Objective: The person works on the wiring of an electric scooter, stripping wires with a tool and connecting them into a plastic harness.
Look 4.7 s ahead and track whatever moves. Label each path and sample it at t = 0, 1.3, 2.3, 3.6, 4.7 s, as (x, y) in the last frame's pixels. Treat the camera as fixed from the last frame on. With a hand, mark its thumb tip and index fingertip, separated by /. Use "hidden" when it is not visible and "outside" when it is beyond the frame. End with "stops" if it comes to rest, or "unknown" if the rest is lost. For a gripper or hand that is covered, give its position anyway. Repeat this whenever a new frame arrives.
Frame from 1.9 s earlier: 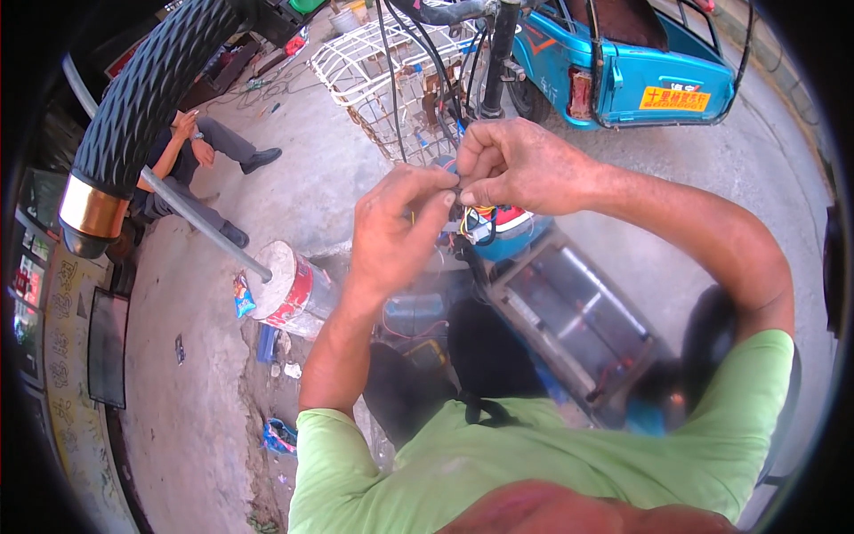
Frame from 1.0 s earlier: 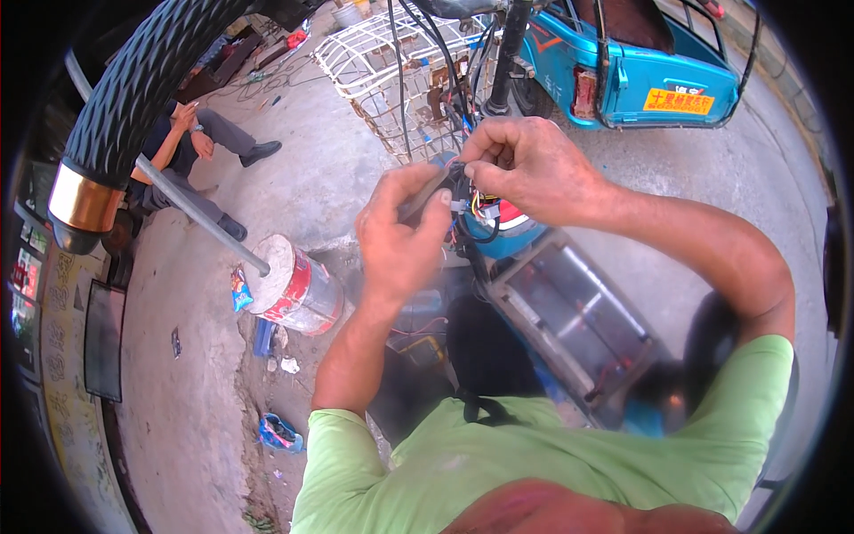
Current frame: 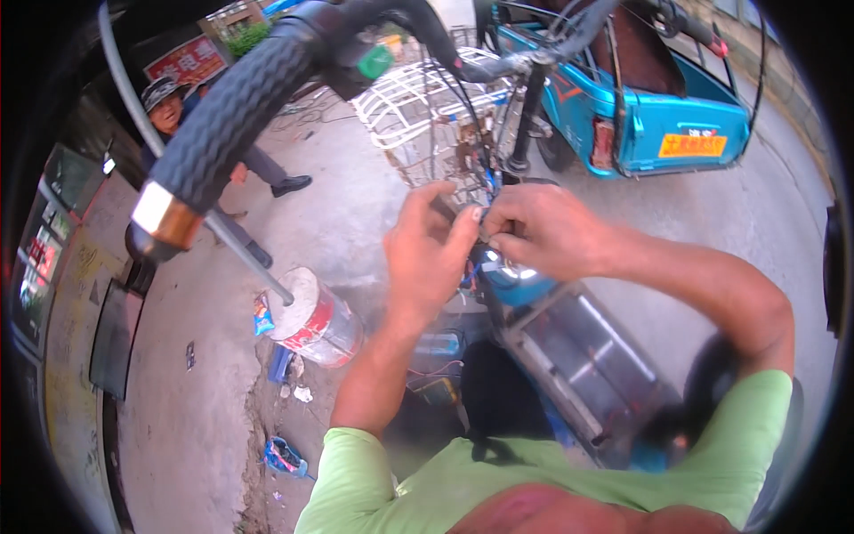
small metal wire cutter: (451, 214) (466, 260) (480, 252) (481, 265) (464, 231)
left hand: (471, 214)/(449, 190) (472, 244)/(481, 242) (478, 262)/(477, 239) (464, 246)/(470, 252) (484, 264)/(477, 258)
right hand: (503, 242)/(498, 233) (495, 238)/(498, 226) (498, 229)/(491, 228) (501, 262)/(473, 236) (499, 237)/(487, 230)

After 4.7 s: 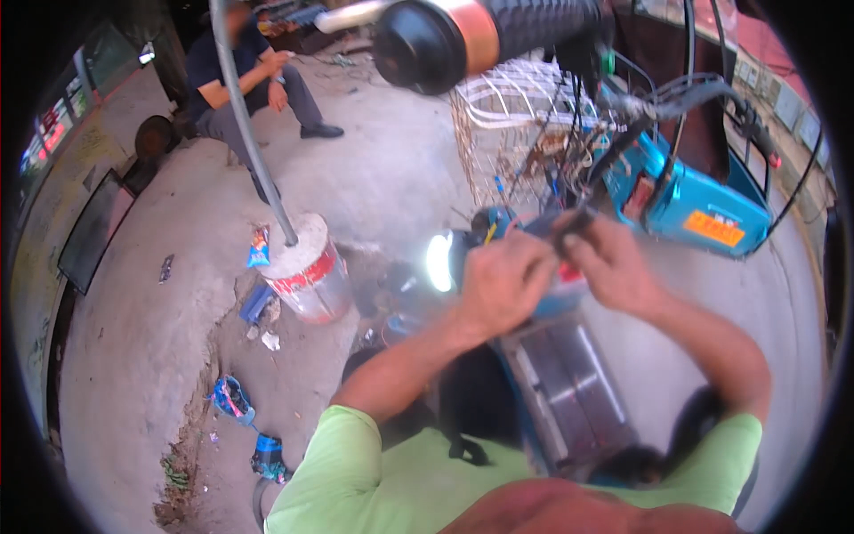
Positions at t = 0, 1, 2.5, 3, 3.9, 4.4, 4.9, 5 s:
small metal wire cutter: (544, 227) (534, 241) (536, 262) (444, 293) (363, 320) hidden hidden hidden
bundle of scooter wires: (560, 234) (551, 239) (551, 256) (552, 257) (557, 247) (540, 244) (560, 227) (565, 223)
left hand: (551, 263)/(548, 255) (540, 249)/(544, 226) (540, 270)/(541, 252) (555, 284)/(547, 273) (359, 298)/(364, 309) (326, 282)/(330, 284) (545, 224)/(561, 207) (551, 223)/(565, 210)
right hand: (572, 243)/(560, 234) (559, 247)/(557, 237) (569, 265)/(559, 255) (553, 255)/(551, 256) (570, 252)/(575, 248) (555, 241)/(551, 237) (559, 230)/(555, 223) (564, 227)/(562, 217)

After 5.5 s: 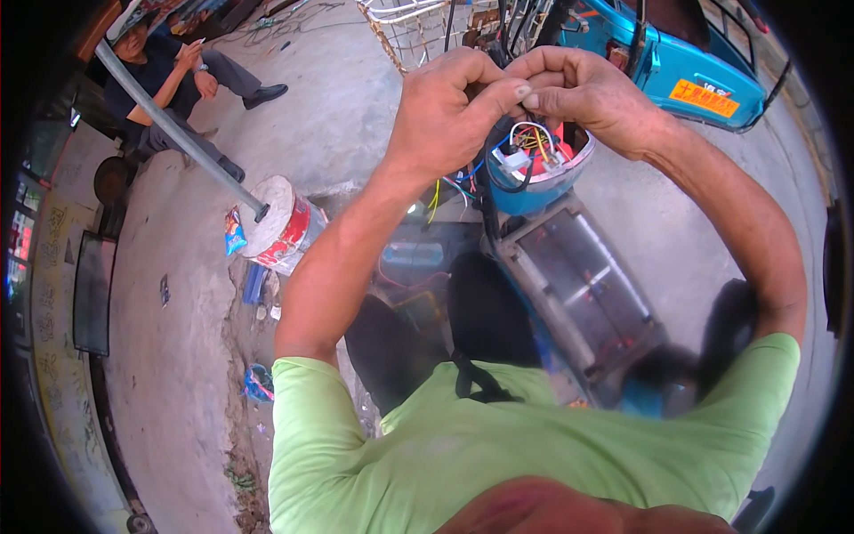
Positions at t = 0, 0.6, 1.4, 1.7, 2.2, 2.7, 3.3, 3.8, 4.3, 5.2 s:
black headlight unit with keys: (424, 200) (412, 171) outside outside outside outside outside outside hidden outside
bundle of scooter wires: (524, 96) (536, 82) (515, 84) (526, 68) (486, 59) (492, 26) (503, 22) (507, 16) (499, 20) (498, 19)
left hand: (510, 94)/(509, 84) (420, 179)/(391, 165) (287, 1)/outside outside outside outside outside outside outside outside
right hand: (522, 99)/(507, 81) (564, 85)/(548, 77) (541, 101)/(536, 89) (557, 75)/(561, 67) (555, 26)/(557, 22) outside outside unknown

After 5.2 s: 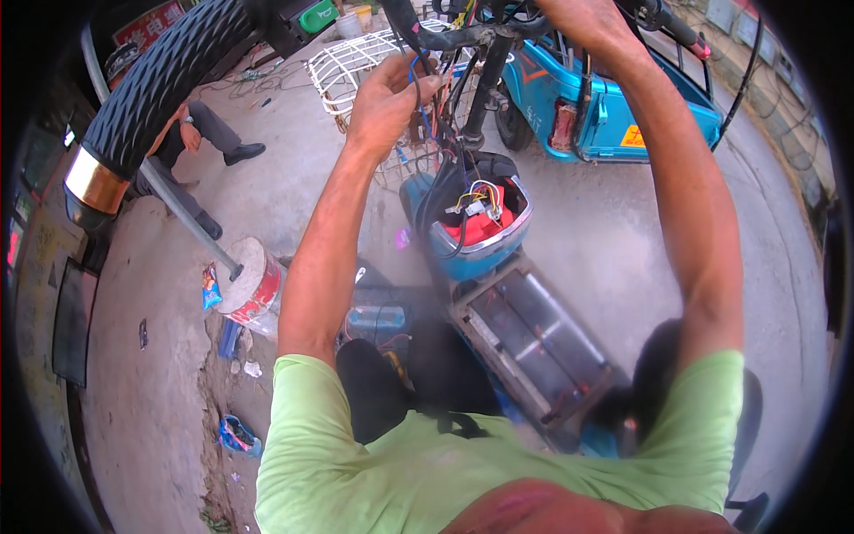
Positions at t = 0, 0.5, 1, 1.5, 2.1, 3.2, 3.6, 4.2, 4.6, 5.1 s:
black headlight unit with keys: (487, 8) hidden hidden hidden hidden (444, 35) hidden hidden hidden hidden
bundle of scooter wires: (427, 107) (426, 114) (448, 136) (429, 130) (409, 119) (431, 116) stops
left hand: (434, 78)/(430, 58) (416, 78)/(440, 79) (444, 140)/(446, 138) (424, 126)/(428, 126) (419, 100)/(425, 107) (404, 34)/(414, 36) (463, 26)/(478, 26) (440, 6)/(448, 6) outside outside

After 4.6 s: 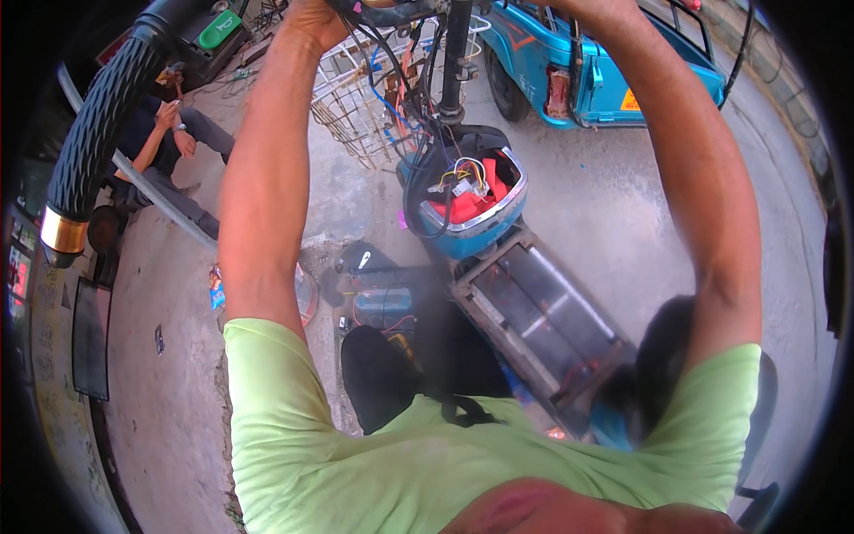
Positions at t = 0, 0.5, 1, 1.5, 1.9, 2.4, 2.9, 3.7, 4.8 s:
bundle of scooter wires: (388, 93) (388, 93) (388, 93) (388, 93) (388, 93) (391, 89) (409, 86) (399, 77) (402, 81)
left hand: outside outside outside outside outside (344, 23)/(347, 13) (401, 39)/(366, 18) (363, 12)/outside (380, 7)/(392, 2)

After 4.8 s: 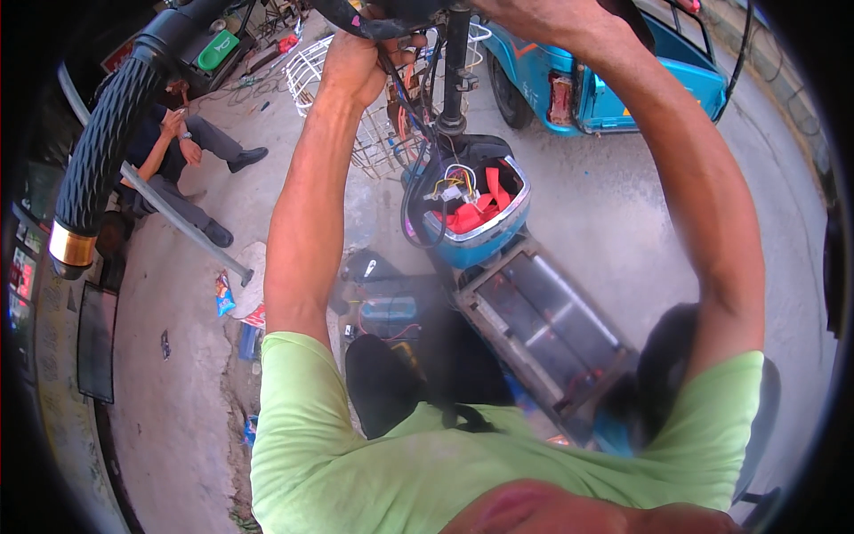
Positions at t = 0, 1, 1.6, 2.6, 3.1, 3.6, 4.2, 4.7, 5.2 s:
black headlight unit with keys: (387, 13) hidden hidden hidden hidden outside outside outside outside
left hand: (381, 17)/(393, 11) (386, 41)/(399, 24) (420, 106)/(400, 61) outside outside outside outside outside outside
right hand: outside outside outside (486, 13)/(488, 11) outside (492, 5)/(492, 13) outside outside/(453, 3) (443, 28)/(439, 20)

